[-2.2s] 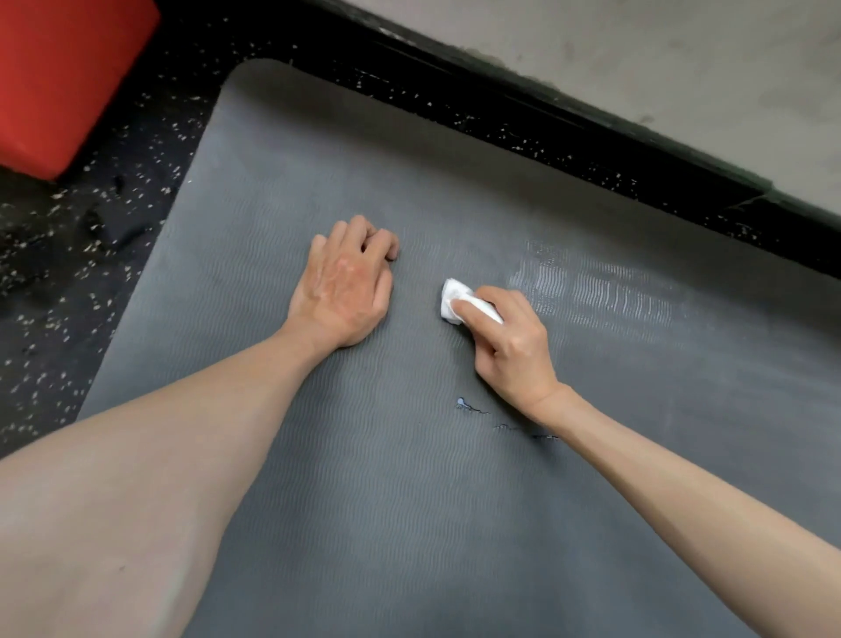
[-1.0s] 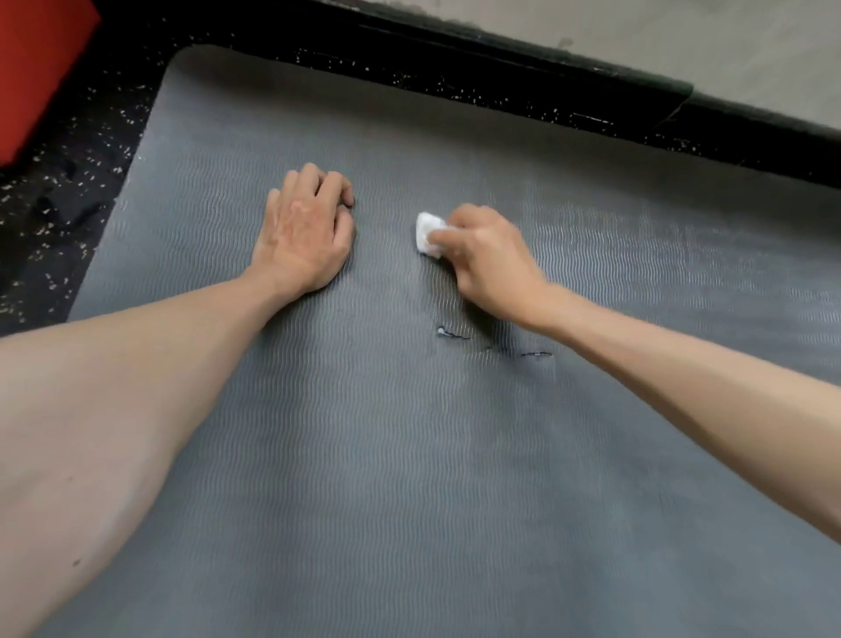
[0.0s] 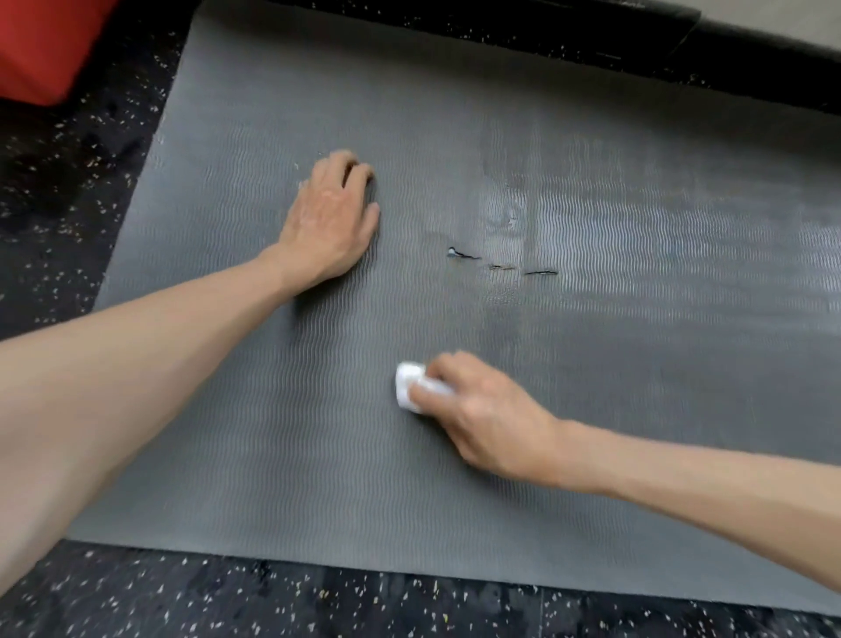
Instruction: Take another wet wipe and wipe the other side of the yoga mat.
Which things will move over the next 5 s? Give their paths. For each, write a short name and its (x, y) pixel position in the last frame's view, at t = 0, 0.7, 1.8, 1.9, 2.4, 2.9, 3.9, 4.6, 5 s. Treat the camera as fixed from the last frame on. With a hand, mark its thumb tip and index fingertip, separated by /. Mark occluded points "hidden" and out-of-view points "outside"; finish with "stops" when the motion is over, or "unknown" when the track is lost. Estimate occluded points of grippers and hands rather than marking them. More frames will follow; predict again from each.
folded white wet wipe: (417, 387) (419, 437) (472, 395) (495, 300) (497, 264) (489, 211) (507, 55) (533, 120) (536, 190)
left hand: (372, 203)/(362, 177) (390, 252)/(383, 211) (392, 180)/(392, 181) (400, 168)/(397, 171) (443, 153)/(429, 156) (445, 160)/(431, 168) stops
right hand: (437, 406)/(424, 401) (442, 462)/(432, 450) (491, 408)/(475, 399) (507, 313)/(496, 310) (515, 277)/(497, 272) (518, 220)/(492, 220) (536, 67)/(507, 55) (567, 136)/(539, 127) (572, 207)/(543, 196)

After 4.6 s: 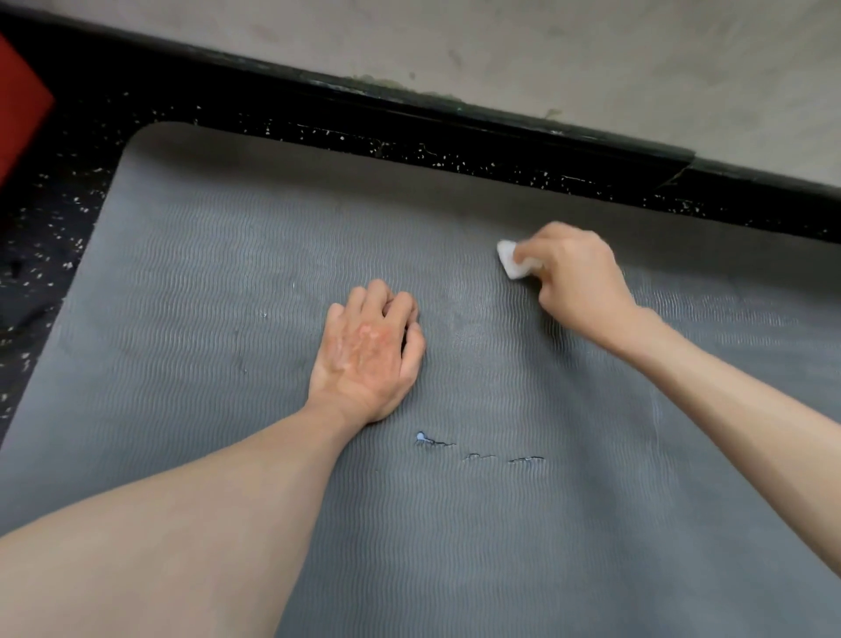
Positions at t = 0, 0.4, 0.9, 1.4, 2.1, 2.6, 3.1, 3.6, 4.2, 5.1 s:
folded white wet wipe: (515, 259) (520, 345) (527, 380) (523, 486) (533, 611) outside outside outside outside (564, 385)
left hand: (413, 320)/(400, 321) (412, 320)/(400, 318) (412, 317)/(400, 317) (412, 315)/(399, 312) (414, 314)/(401, 309) (411, 317)/(396, 307) (408, 314)/(394, 303) (408, 316)/(391, 306) (412, 314)/(393, 303) (411, 313)/(396, 311)
right hand: (553, 279)/(521, 268) (561, 367)/(527, 355) (559, 406)/(534, 390) (564, 520)/(530, 499) (579, 634)/(539, 617) outside outside outside outside/(600, 637) (604, 404)/(574, 391)

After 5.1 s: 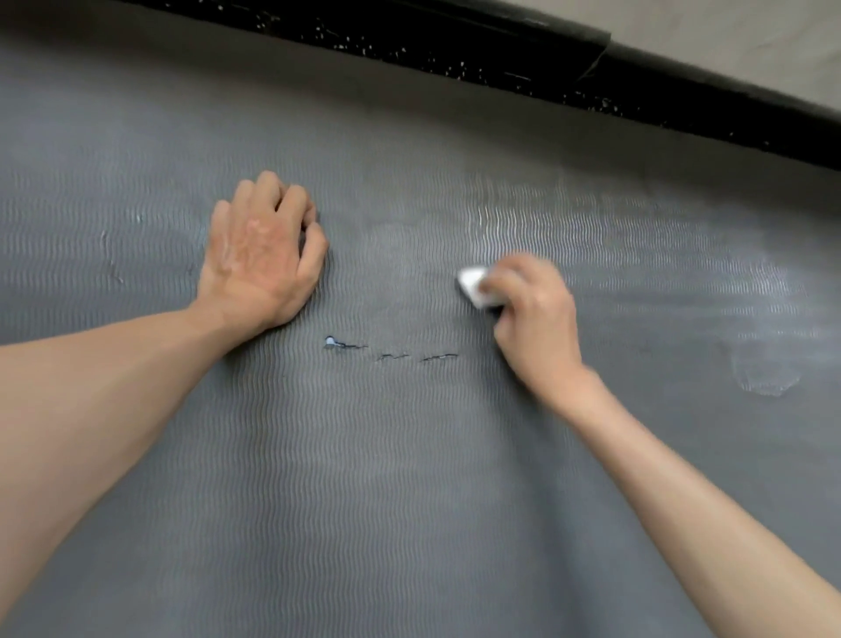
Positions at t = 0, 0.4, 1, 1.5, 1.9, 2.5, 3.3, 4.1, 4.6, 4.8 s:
folded white wet wipe: (478, 287) (472, 227) (502, 91) (521, 180) (526, 251) (535, 408) outside outside (588, 559) (583, 489)
right hand: (516, 302)/(488, 292) (509, 245)/(479, 232) (533, 112)/(500, 108) (553, 206)/(524, 198) (561, 268)/(533, 263) (580, 418)/(541, 410) outside outside (627, 555)/(587, 555) (619, 501)/(586, 492)

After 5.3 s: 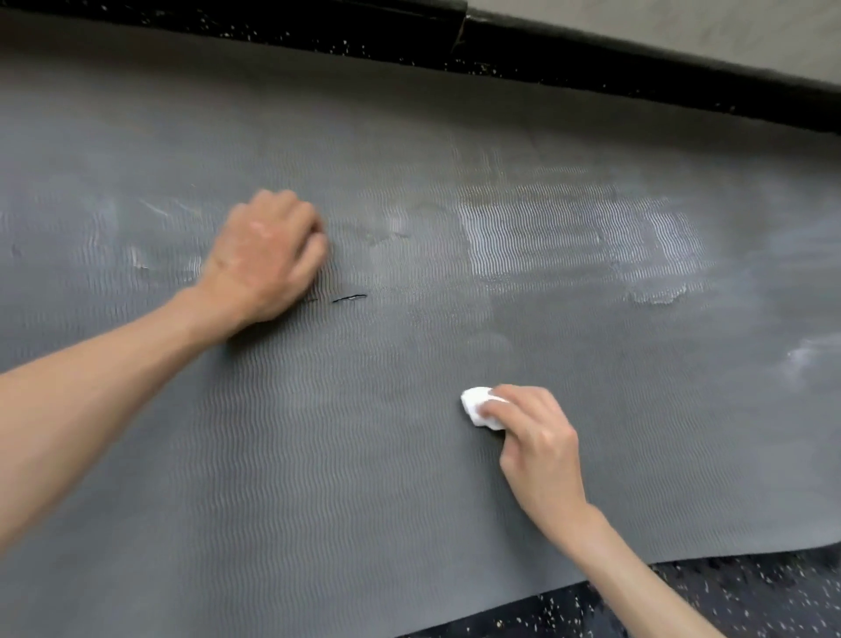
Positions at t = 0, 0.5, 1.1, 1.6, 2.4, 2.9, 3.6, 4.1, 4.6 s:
folded white wet wipe: (482, 406) (479, 310) (470, 213) (468, 170) (485, 155) (519, 317) (542, 393) (539, 444) (538, 435)
left hand: (319, 232)/(302, 233) (417, 260)/(405, 258) (411, 251)/(401, 253) (415, 253)/(401, 254) (415, 256)/(402, 256) (416, 257)/(403, 256) (416, 256)/(403, 255) (413, 255)/(402, 252) (415, 266)/(403, 262)
right hand: (516, 414)/(488, 414) (508, 325)/(485, 315) (503, 233)/(477, 224) (501, 184)/(474, 177) (513, 169)/(489, 165) (552, 315)/(523, 321) (577, 394)/(545, 400) (575, 442)/(542, 448) (573, 435)/(540, 432)

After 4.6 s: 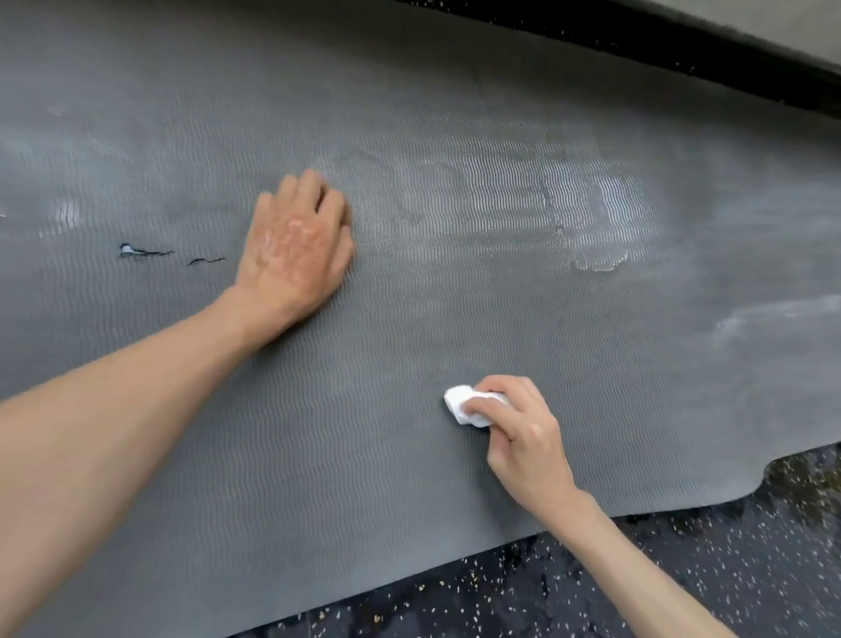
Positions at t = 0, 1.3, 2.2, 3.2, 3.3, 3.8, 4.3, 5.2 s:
folded white wet wipe: (469, 405) (475, 297) (476, 292) (476, 253) (487, 208) (491, 355) (560, 502) (672, 413)
left hand: (342, 224)/(329, 219) (418, 316)/(405, 311) (424, 321)/(411, 314) (424, 320)/(409, 312) (425, 322)/(405, 312) (430, 330)/(411, 323) (431, 329)/(410, 321) (427, 317)/(418, 308)
right hand: (503, 405)/(471, 402) (490, 316)/(471, 294) (488, 316)/(471, 294) (502, 259)/(495, 261) (506, 211)/(507, 219) (505, 371)/(507, 367) (580, 519)/(578, 516) (685, 417)/(663, 409)

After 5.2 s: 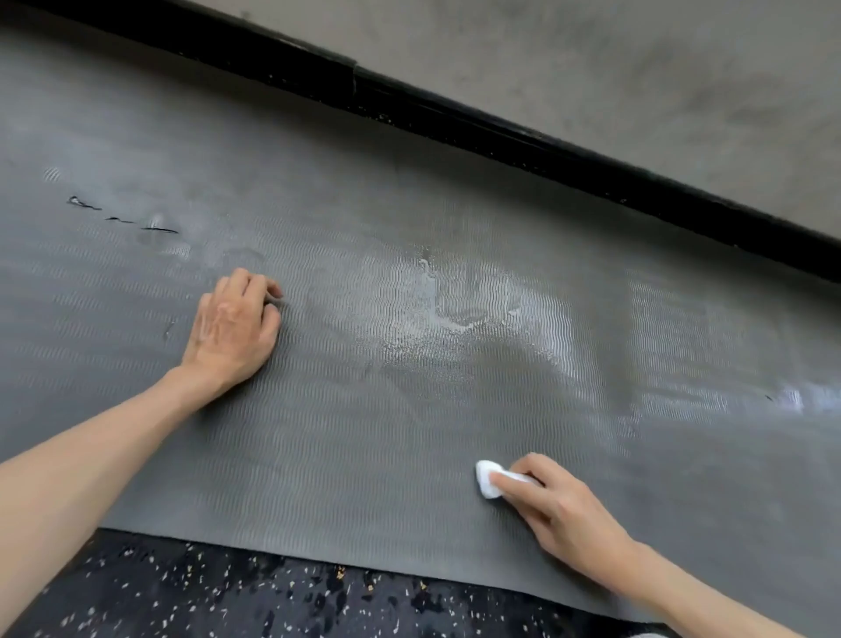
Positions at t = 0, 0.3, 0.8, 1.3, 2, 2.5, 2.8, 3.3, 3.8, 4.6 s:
folded white wet wipe: (495, 480) (486, 456) (420, 298) (439, 200) (458, 159) (460, 266) (451, 348) (499, 369) stops
left hand: (268, 305)/(267, 300) (289, 308)/(290, 304) (338, 328)/(337, 329) (339, 326)/(338, 328) (338, 328)/(340, 327) (340, 328)/(339, 329) (358, 330)/(357, 327) (487, 372)/(479, 353) (534, 426)/(510, 360) (509, 442)/(513, 366)
right hand: (508, 488)/(488, 474) (496, 460)/(482, 454) (425, 302)/(421, 302) (461, 215)/(450, 218) (483, 173)/(469, 172) (479, 278)/(465, 278) (475, 383)/(448, 355) (544, 409)/(527, 368) (529, 421)/(543, 362) (653, 417)/(654, 383)

